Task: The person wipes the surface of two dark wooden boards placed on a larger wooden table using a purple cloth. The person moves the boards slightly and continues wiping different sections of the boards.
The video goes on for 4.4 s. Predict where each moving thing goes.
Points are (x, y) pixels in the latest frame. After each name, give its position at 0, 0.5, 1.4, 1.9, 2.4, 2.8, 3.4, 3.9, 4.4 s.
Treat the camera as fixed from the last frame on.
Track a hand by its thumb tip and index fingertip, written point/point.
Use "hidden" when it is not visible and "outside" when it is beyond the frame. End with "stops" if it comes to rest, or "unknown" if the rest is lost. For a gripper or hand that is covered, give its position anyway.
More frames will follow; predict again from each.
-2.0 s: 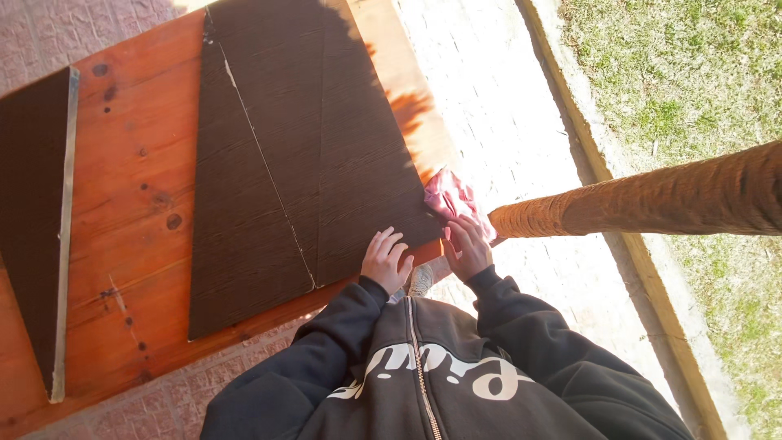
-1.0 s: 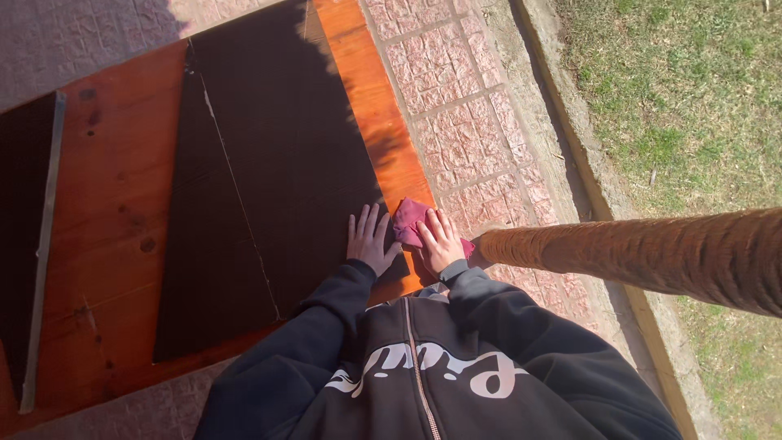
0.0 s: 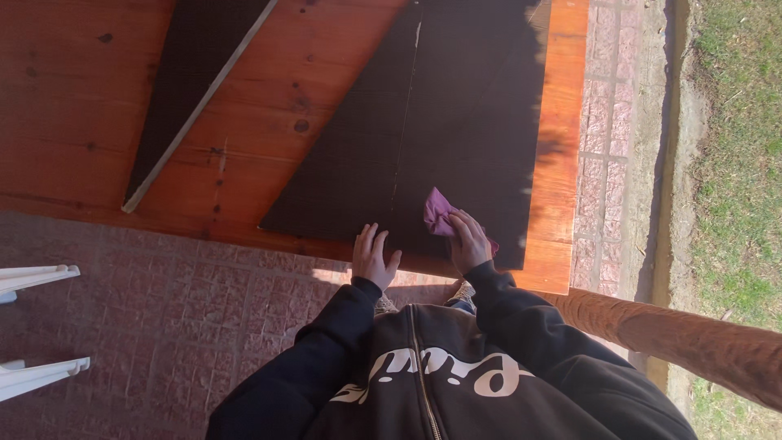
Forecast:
purple cloth: (450, 220) (393, 233) (361, 212) (360, 219) (346, 219) (349, 204) (354, 207) (334, 217) (323, 206)
left hand: (400, 251)/(387, 231) (373, 262)/(369, 247) (293, 230)/(275, 201) stops
right hand: (449, 231)/(449, 215) (386, 251)/(384, 228) (337, 221)/(345, 199) (339, 230)/(345, 208) (326, 236)/(325, 213) (328, 213)/(331, 193) (338, 220)/(337, 198) (318, 235)/(312, 213) (303, 227)/(299, 201)

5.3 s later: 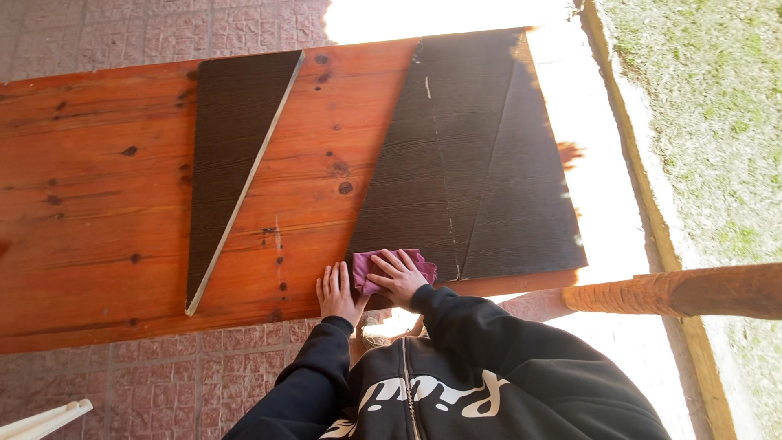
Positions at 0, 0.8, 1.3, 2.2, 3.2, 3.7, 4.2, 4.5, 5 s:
purple cloth: (391, 270) (379, 268) (369, 260) (368, 254) (429, 247) (419, 256) (428, 232) (428, 248) (416, 229)
left hand: (372, 292)/(344, 261) (360, 295)/(329, 261) (355, 293)/(328, 265) (345, 296)/(329, 267) (381, 273)/(359, 247) stops
right hand: (377, 292)/(367, 276) (366, 290)/(354, 275) (355, 282)/(343, 265) (350, 276)/(339, 255) (411, 266)/(405, 244) (401, 277)/(392, 256) (406, 247)/(405, 226) (409, 265)/(403, 245) (396, 245)/(393, 224)

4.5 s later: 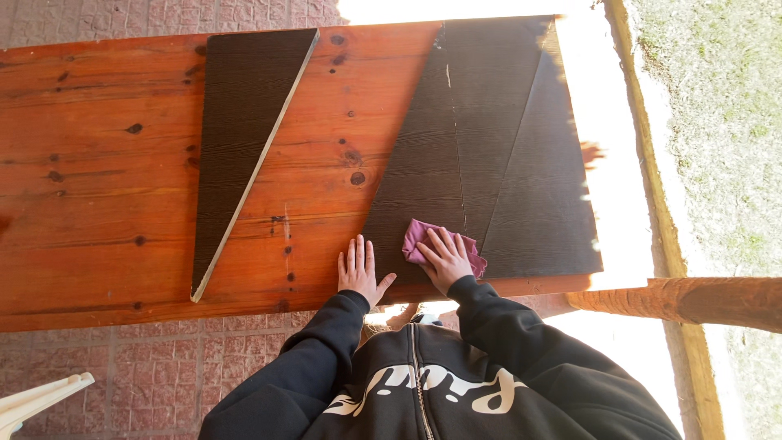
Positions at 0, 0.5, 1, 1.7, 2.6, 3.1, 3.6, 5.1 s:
purple cloth: (441, 248) (430, 228) (438, 222) (448, 215) (425, 213) (425, 230) (396, 217) (408, 199)
right hand: (420, 265)/(416, 244) (408, 243)/(406, 222) (415, 236)/(415, 215) (427, 229)/(425, 208) (404, 227)/(402, 206) (408, 250)/(400, 229) (377, 235)/(371, 215) (389, 215)/(383, 196)

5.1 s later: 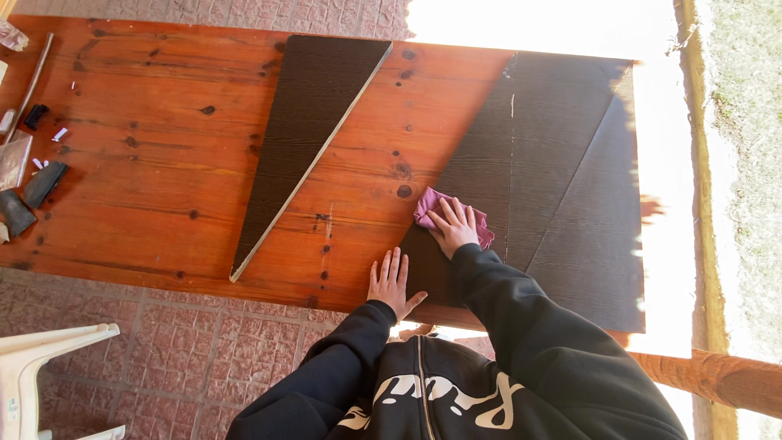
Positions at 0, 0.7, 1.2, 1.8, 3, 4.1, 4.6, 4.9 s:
purple cloth: (451, 219) (468, 233) (482, 247) (479, 260) (479, 231) (477, 209) (482, 219) (475, 203)
left hand: (427, 294)/(407, 257) (428, 293)/(407, 255) (428, 294)/(407, 257) (439, 278)/(418, 242) (443, 274)/(425, 239) (435, 269)/(420, 237) (439, 251)/(426, 222) (439, 254)/(427, 224)
right hand: (430, 232)/(427, 211) (446, 249)/(443, 226) (460, 264)/(457, 240) (457, 276)/(454, 253) (460, 251)/(454, 230) (455, 220)/(455, 198) (460, 238)/(460, 213) (453, 216)/(453, 195)

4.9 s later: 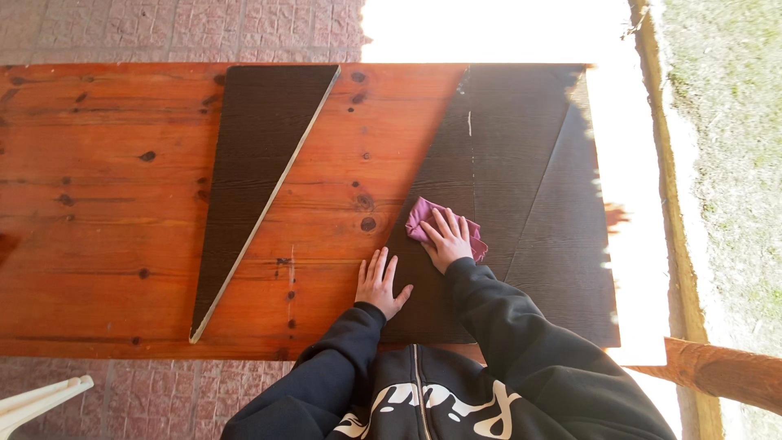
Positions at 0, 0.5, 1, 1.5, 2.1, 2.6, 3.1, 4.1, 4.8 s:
purple cloth: (444, 229) (446, 239) (423, 242) (420, 238) (436, 230) (451, 242) (442, 234) (447, 228) (455, 226)
right hand: (423, 244)/(420, 222) (427, 259)/(421, 237) (407, 264)/(397, 243) (404, 259)/(394, 237) (416, 249)/(410, 226) (433, 265)/(425, 242) (421, 254)/(415, 232) (428, 247)/(422, 225) (435, 245)/(428, 223)

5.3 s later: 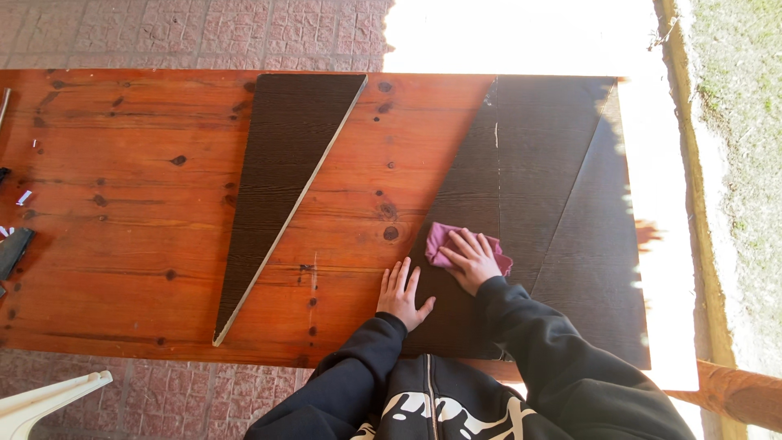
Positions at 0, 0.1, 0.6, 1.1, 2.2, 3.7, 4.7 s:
purple cloth: (466, 251) (472, 244) (475, 244) (450, 215) (461, 215) (465, 204) (477, 179)
left hand: (434, 299)/(419, 268) (433, 300)/(419, 268) (434, 298)/(420, 267) (434, 298)/(420, 266) (448, 257)/(431, 227) (448, 254)/(431, 226) (463, 231)/(448, 202)
right hand: (446, 270)/(439, 248) (452, 261)/(446, 239) (458, 269)/(448, 247) (431, 235)/(425, 214) (444, 236)/(436, 214) (446, 225)/(441, 203) (455, 194)/(452, 173)

